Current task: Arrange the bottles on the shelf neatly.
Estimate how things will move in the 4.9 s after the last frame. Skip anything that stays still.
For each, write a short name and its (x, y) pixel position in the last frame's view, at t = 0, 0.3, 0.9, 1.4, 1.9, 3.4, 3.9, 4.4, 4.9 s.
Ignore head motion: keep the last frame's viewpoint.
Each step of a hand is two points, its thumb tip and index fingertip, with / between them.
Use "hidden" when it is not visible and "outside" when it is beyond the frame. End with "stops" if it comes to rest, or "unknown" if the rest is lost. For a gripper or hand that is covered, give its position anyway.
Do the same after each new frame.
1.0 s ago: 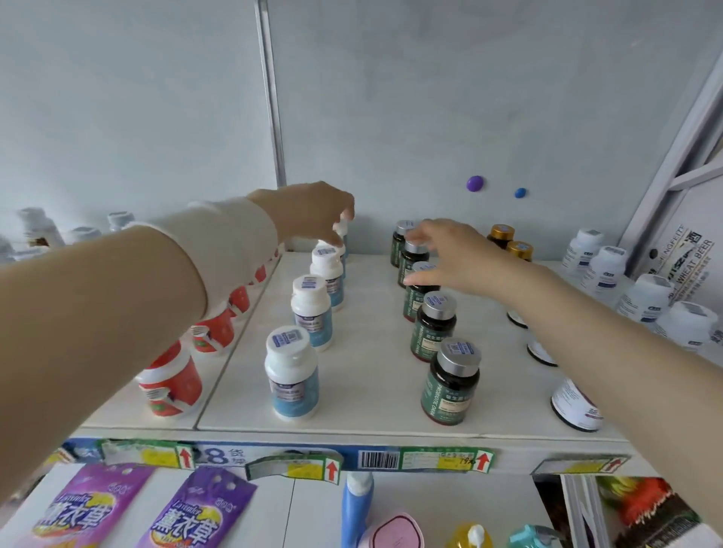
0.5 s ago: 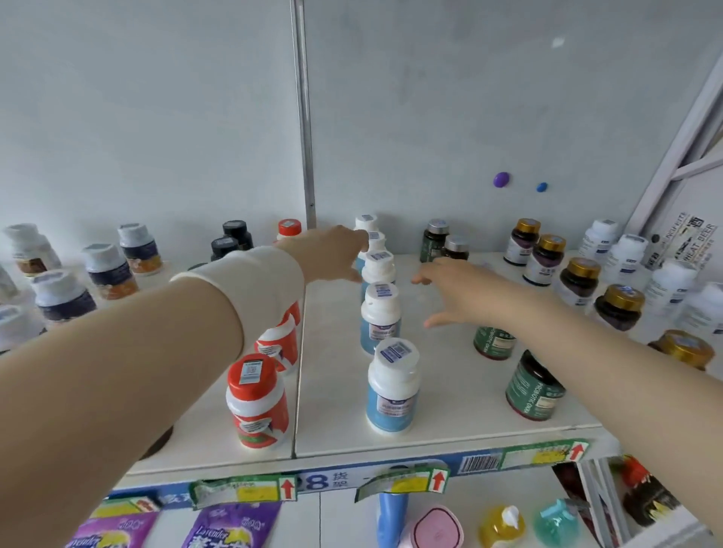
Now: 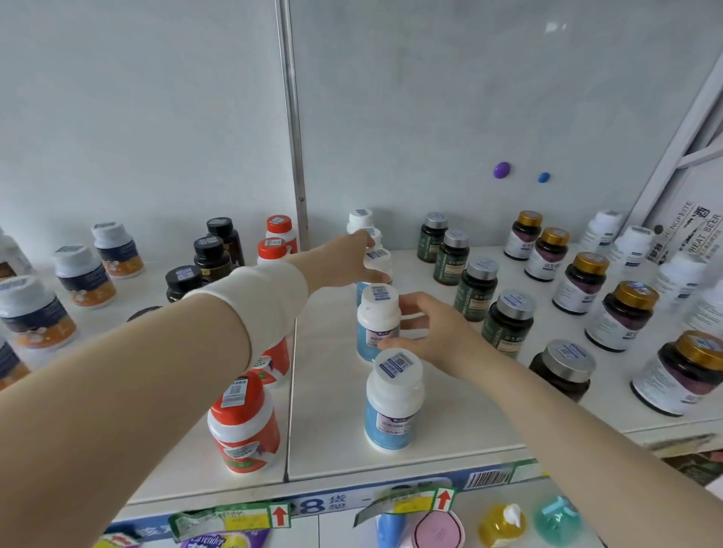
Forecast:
red-capped bottle with red label: (270, 362) (270, 362) (270, 362) (270, 362) (270, 362) (263, 345) (257, 346) (250, 346) (250, 346)
red-capped bottle with red label: (276, 305) (276, 305) (276, 305) (276, 305) (276, 305) (269, 299) (264, 298) (255, 297) (255, 297)
left hand: (391, 276)/(374, 242) (385, 277)/(373, 254) (384, 283)/(375, 256) (263, 247)/(270, 217) (220, 274)/(234, 245) (274, 295)/(279, 269) (272, 296)/(277, 258) (114, 265)/(144, 231) (155, 281)/(165, 251)
right hand: (372, 341)/(383, 300) (373, 340)/(385, 302) (378, 344)/(388, 305) (354, 278)/(350, 231) (285, 315)/(285, 266) (249, 351)/(277, 313) (246, 339)/(288, 294) (230, 301)/(231, 251) (152, 331)/(186, 268)

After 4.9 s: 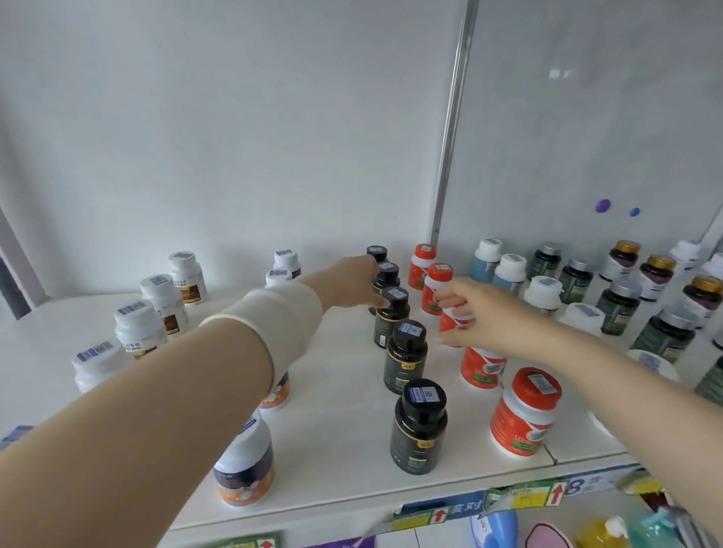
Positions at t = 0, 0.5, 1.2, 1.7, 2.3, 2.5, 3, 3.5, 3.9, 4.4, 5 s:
white bottle with navy and orange label: (275, 390) (275, 390) (275, 390) (275, 390) (275, 390) (275, 390) (266, 367) (264, 368) (271, 367) stops
white bottle with navy and orange label: (279, 300) (279, 300) (279, 300) (279, 300) (279, 300) (279, 300) (276, 325) (280, 321) (275, 322) (265, 327) (265, 327)
left hand: (388, 299)/(376, 274) (405, 308)/(391, 290) (405, 312)/(395, 296) (404, 316)/(397, 299) (260, 285)/(270, 263) (236, 304)/(252, 277) (275, 323)/(274, 300) (282, 325)/(281, 304) (283, 322)/(281, 301) (130, 297)/(152, 269) (99, 313)/(107, 290)
right hand: (428, 338)/(426, 288) (396, 359)/(407, 323) (404, 362)/(401, 325) (406, 364)/(402, 326) (339, 321)/(337, 269) (305, 355)/(303, 301) (253, 388)/(272, 346) (257, 388)/(273, 349) (256, 385)/(282, 341) (224, 321)/(226, 271) (102, 376)/(151, 321)

